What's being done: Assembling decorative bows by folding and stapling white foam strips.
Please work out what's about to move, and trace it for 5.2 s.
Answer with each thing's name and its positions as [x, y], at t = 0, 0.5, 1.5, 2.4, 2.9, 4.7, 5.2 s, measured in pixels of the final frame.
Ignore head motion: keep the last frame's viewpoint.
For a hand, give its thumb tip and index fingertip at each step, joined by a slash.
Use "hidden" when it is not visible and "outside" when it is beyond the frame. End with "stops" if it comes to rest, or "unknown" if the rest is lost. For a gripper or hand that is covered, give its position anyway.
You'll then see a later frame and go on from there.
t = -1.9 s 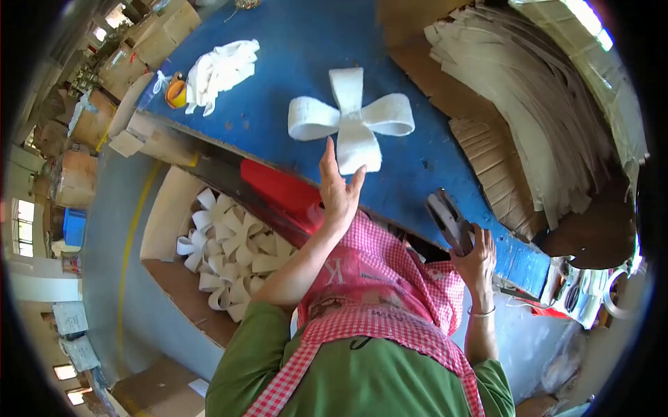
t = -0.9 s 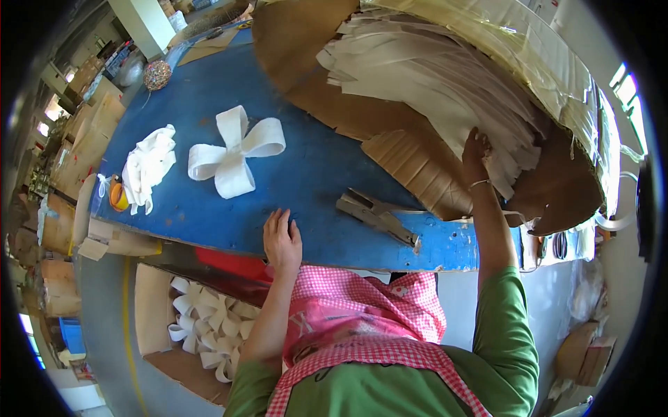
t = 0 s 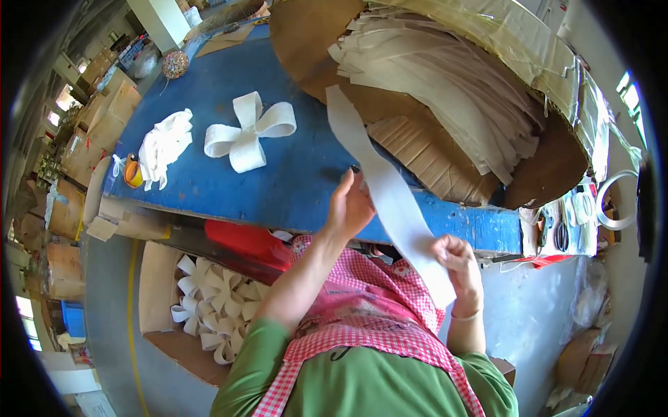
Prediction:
white foam strip: [391, 198] [388, 242] [360, 241] [353, 244] [352, 245] [352, 236] [349, 239]
left hand: [348, 171]/[375, 169] [320, 171]/[325, 162] [336, 227]/[328, 207] [346, 241]/[351, 237] [357, 255]/[351, 237] [348, 245]/[352, 240] [346, 244]/[350, 242]
right hand: [439, 253]/[436, 251] [514, 300]/[506, 290] [378, 249]/[376, 250] [374, 256]/[371, 258] [371, 256]/[368, 257] [365, 231]/[364, 237] [360, 242]/[363, 239]

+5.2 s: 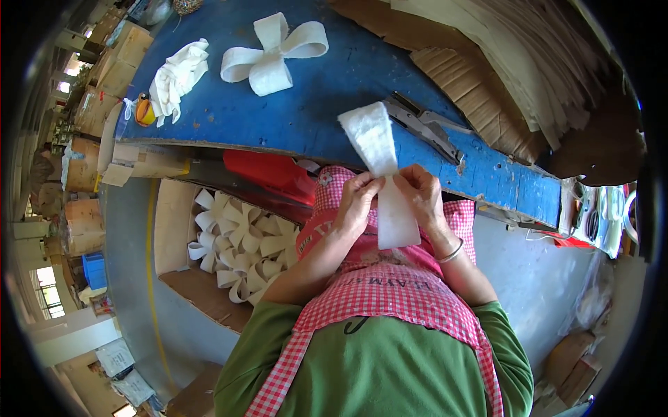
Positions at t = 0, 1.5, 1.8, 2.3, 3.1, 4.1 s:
metal plier stapler: [426, 128] [424, 206] [425, 209] [420, 215] [437, 130] [453, 135]
white foam strip: [387, 175] [375, 172] [379, 175] [386, 190] [364, 91] [390, 93]
left hand: [383, 180]/[388, 178] [370, 178]/[377, 173] [373, 181]/[381, 175] [385, 194]/[389, 186] [343, 97]/[340, 93] [310, 138]/[311, 131]
right hand: [399, 180]/[402, 177] [441, 234]/[438, 206] [442, 236]/[442, 210] [438, 237]/[439, 214] [443, 155]/[465, 130] [523, 82]/[525, 86]

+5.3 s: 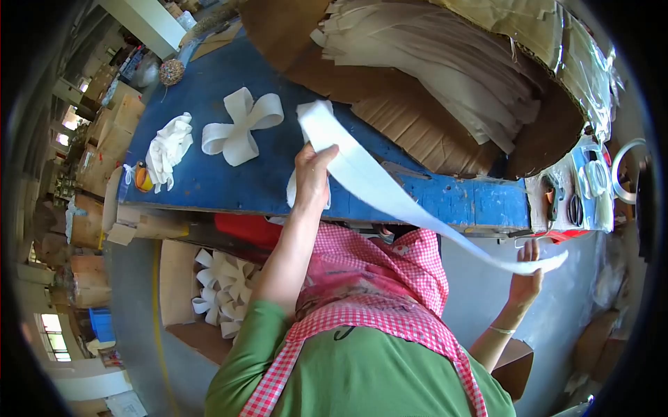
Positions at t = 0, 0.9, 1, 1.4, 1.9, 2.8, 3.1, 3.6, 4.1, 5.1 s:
white foam strip: [409, 211] [385, 236] [380, 243] [373, 249] [368, 235] [369, 234] [369, 234] [404, 197] [423, 193] [370, 208]
left hand: [335, 146]/[332, 134] [362, 217]/[359, 208] [360, 212]/[366, 205] [355, 227]/[363, 221] [358, 217]/[358, 205] [366, 216]/[362, 204] [371, 218]/[366, 208] [374, 226]/[360, 225] [370, 228]/[373, 223] [359, 220]/[366, 213]
right hand: [543, 266]/[541, 248] [397, 225]/[394, 226] [390, 230]/[387, 231] [380, 243]/[376, 241] [383, 238]/[380, 233] [382, 239]/[380, 238] [387, 225]/[386, 226] [434, 198]/[429, 194] [466, 205]/[454, 198] [385, 208]/[383, 212]

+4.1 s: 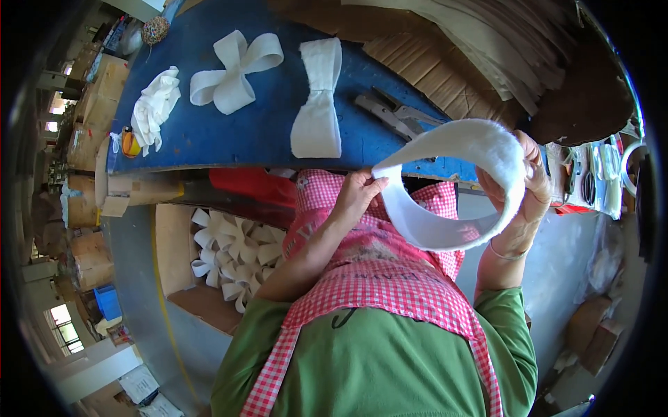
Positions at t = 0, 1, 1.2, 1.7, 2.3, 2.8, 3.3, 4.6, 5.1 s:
metal plier stapler: [395, 116] [395, 116] [395, 116] [395, 116] [395, 116] [395, 116] [395, 116] [414, 200] [413, 195]
white foam strip: [459, 146] [393, 158] [391, 159] [384, 161] [380, 172] [384, 172] [377, 158] [379, 170] [377, 169]
left hand: [388, 181]/[390, 176] [381, 172]/[388, 164] [387, 171]/[390, 168] [377, 165]/[384, 165] [375, 174]/[380, 172] [377, 176]/[382, 172] [370, 160]/[374, 160] [375, 174]/[379, 171] [369, 174]/[371, 170]
right hand: [525, 170]/[510, 158] [411, 160]/[408, 163] [407, 158]/[406, 163] [400, 167]/[400, 164] [395, 183]/[396, 169] [393, 166]/[395, 165] [409, 150]/[415, 139] [437, 225]/[431, 192] [440, 215]/[436, 189]

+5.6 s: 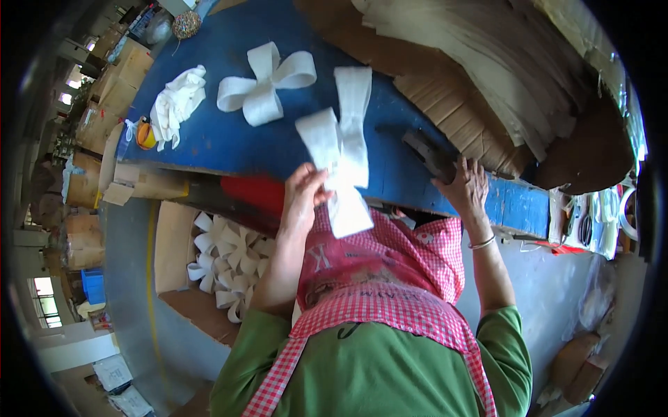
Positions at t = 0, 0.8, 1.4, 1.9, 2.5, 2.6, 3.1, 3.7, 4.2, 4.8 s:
white foam strip: [353, 122] [393, 139] [358, 166] [358, 165] [353, 170] [347, 181] [342, 195] [347, 195] stops
white foam strip: [334, 175] [362, 196] [367, 195] [361, 195] [356, 196] [354, 200] [351, 210] stops
left hand: [323, 173]/[325, 174] [350, 194]/[355, 192] [361, 188]/[363, 187] [343, 195]/[371, 197] [337, 194]/[367, 198] [336, 193]/[364, 193] [329, 198]/[356, 194] [338, 206]/[356, 203] [342, 207]/[355, 200] [344, 206]/[356, 202]
right hand: [440, 183]/[460, 158] [408, 161]/[387, 154] [387, 190]/[371, 162] [378, 195]/[365, 167] [386, 192]/[376, 164] [382, 199]/[371, 171] [374, 212]/[356, 191] [379, 205]/[361, 190] [376, 207]/[357, 194] [405, 216]/[395, 179]

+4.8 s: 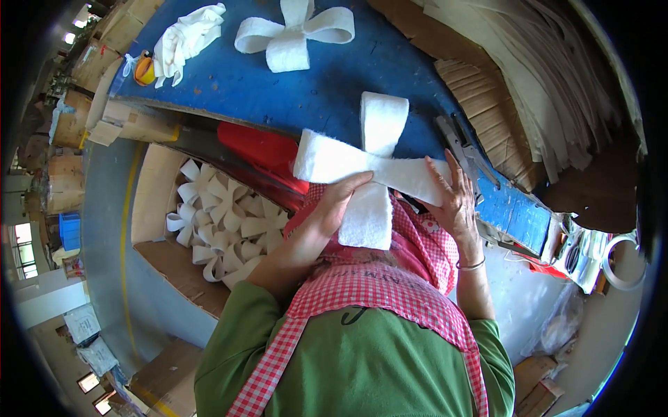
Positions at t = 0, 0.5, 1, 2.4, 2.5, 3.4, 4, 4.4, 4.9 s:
metal plier stapler: [459, 152] [459, 152] [459, 153] [413, 217] [413, 216] [409, 211] stops
left hand: [363, 176]/[376, 175] [358, 191]/[376, 175] [358, 184]/[370, 173] [377, 177]/[379, 171] [377, 178]/[379, 172] [363, 179]/[364, 177] [363, 182]/[363, 180] [361, 180]/[360, 179] [364, 183]/[367, 182]
right hand: [424, 201]/[428, 161] [425, 193]/[435, 152] [461, 190]/[490, 158] [422, 254]/[424, 226] [421, 255]/[422, 227] [415, 252]/[412, 227] [413, 247]/[411, 225] [413, 245]/[412, 220] [409, 249]/[410, 217]

